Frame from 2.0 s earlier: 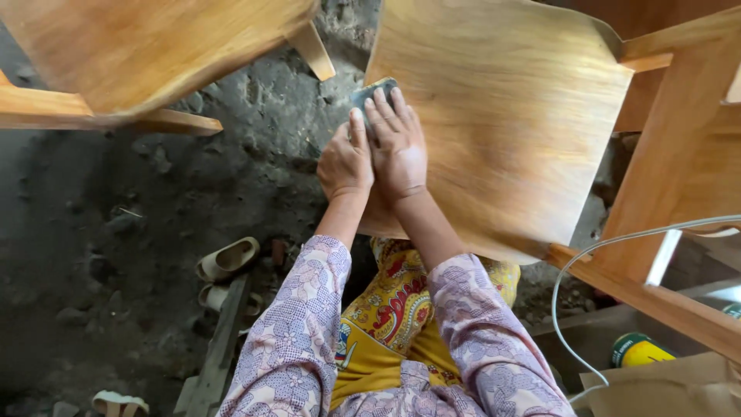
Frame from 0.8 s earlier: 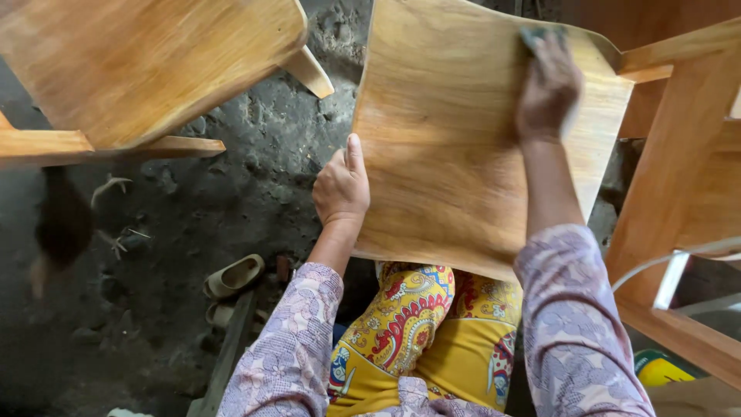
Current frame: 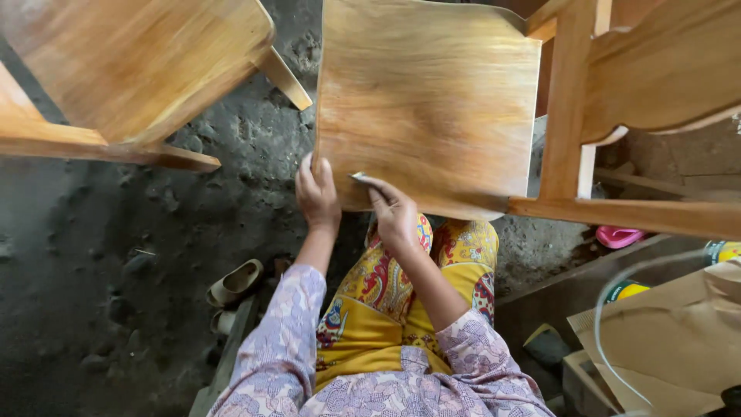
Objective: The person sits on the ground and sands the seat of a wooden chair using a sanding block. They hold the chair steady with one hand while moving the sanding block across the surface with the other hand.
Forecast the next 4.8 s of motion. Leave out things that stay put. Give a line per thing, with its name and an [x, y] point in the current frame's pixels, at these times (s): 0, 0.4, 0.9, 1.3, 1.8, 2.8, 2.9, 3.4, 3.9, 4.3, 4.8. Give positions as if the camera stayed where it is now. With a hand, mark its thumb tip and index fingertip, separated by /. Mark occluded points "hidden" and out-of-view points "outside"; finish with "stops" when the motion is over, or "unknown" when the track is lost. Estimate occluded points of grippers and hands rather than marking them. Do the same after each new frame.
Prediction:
gray-blue sanding block: [365, 180] [381, 201] [349, 191] [472, 193] [320, 199] [417, 181] [455, 178] [334, 153] [491, 164] [332, 150] [508, 151]
left hand: [322, 163]/[309, 154] [369, 195]/[367, 184] [347, 203]/[354, 179] [478, 212]/[490, 190] [335, 209]/[334, 187] [438, 207]/[438, 180] [471, 205]/[484, 178] [356, 162]/[349, 137] [492, 180]/[502, 162] [346, 159]/[337, 132] [522, 181]/[529, 149]
right hand: [365, 190]/[358, 180] [396, 199]/[397, 189] [471, 223]/[475, 212] [611, 253]/[649, 246] [636, 194]/[649, 202] [642, 198]/[656, 206] [641, 198]/[655, 206] [632, 200]/[650, 204] [624, 202]/[645, 207] [621, 198]/[659, 211] [640, 200]/[645, 206]

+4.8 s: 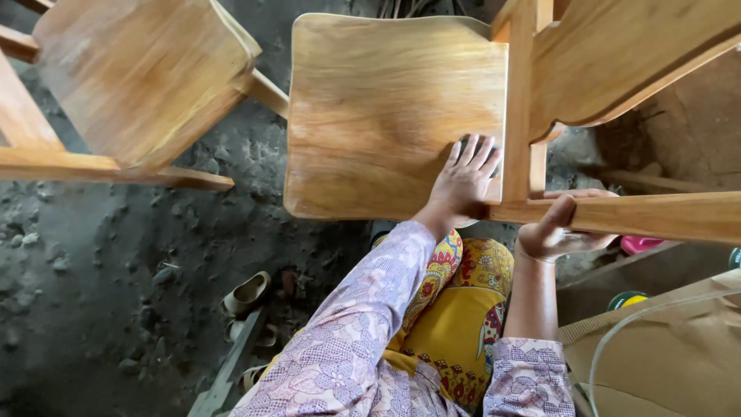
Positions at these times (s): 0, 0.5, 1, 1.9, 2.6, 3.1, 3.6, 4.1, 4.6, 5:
gray-blue sanding block: [477, 153] [329, 178] [444, 202] [444, 211] [230, 241] [323, 221] [433, 186] [373, 176] [466, 145] [310, 161]
left hand: [493, 183]/[498, 150] [338, 193]/[343, 166] [452, 223]/[458, 201] [446, 238]/[462, 222] [234, 250]/[226, 232] [314, 227]/[317, 227] [337, 210]/[340, 201] [297, 159]/[304, 175] [287, 158]/[301, 175] [280, 162]/[299, 177]
right hand: [573, 193]/[586, 199] [576, 195]/[592, 204] [576, 197]/[598, 205] [576, 195]/[604, 205] [564, 188]/[590, 198] [414, 260]/[430, 245] [441, 190]/[443, 216] [367, 199]/[356, 175] [459, 159]/[459, 143] [322, 187]/[299, 162]

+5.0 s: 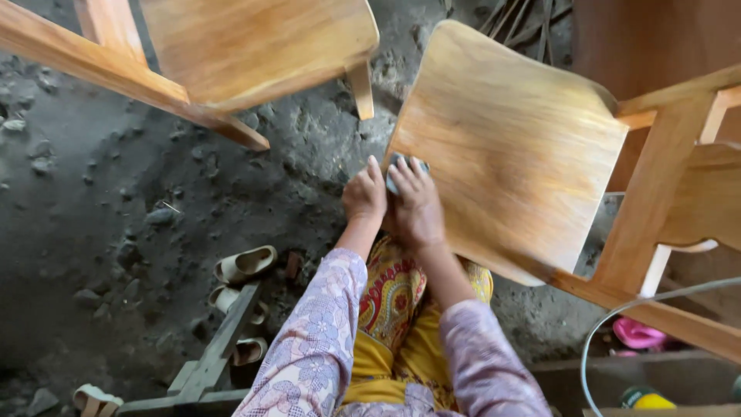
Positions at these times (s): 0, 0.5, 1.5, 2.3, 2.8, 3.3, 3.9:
gray-blue sanding block: [405, 173] [530, 182] [403, 148] [411, 199] [508, 220] [493, 236] [405, 213]
right hand: [405, 201]/[395, 170] [518, 186]/[520, 172] [393, 164]/[390, 136] [404, 219]/[400, 191] [495, 226]/[497, 213] [480, 247]/[475, 235] [392, 233]/[388, 219]

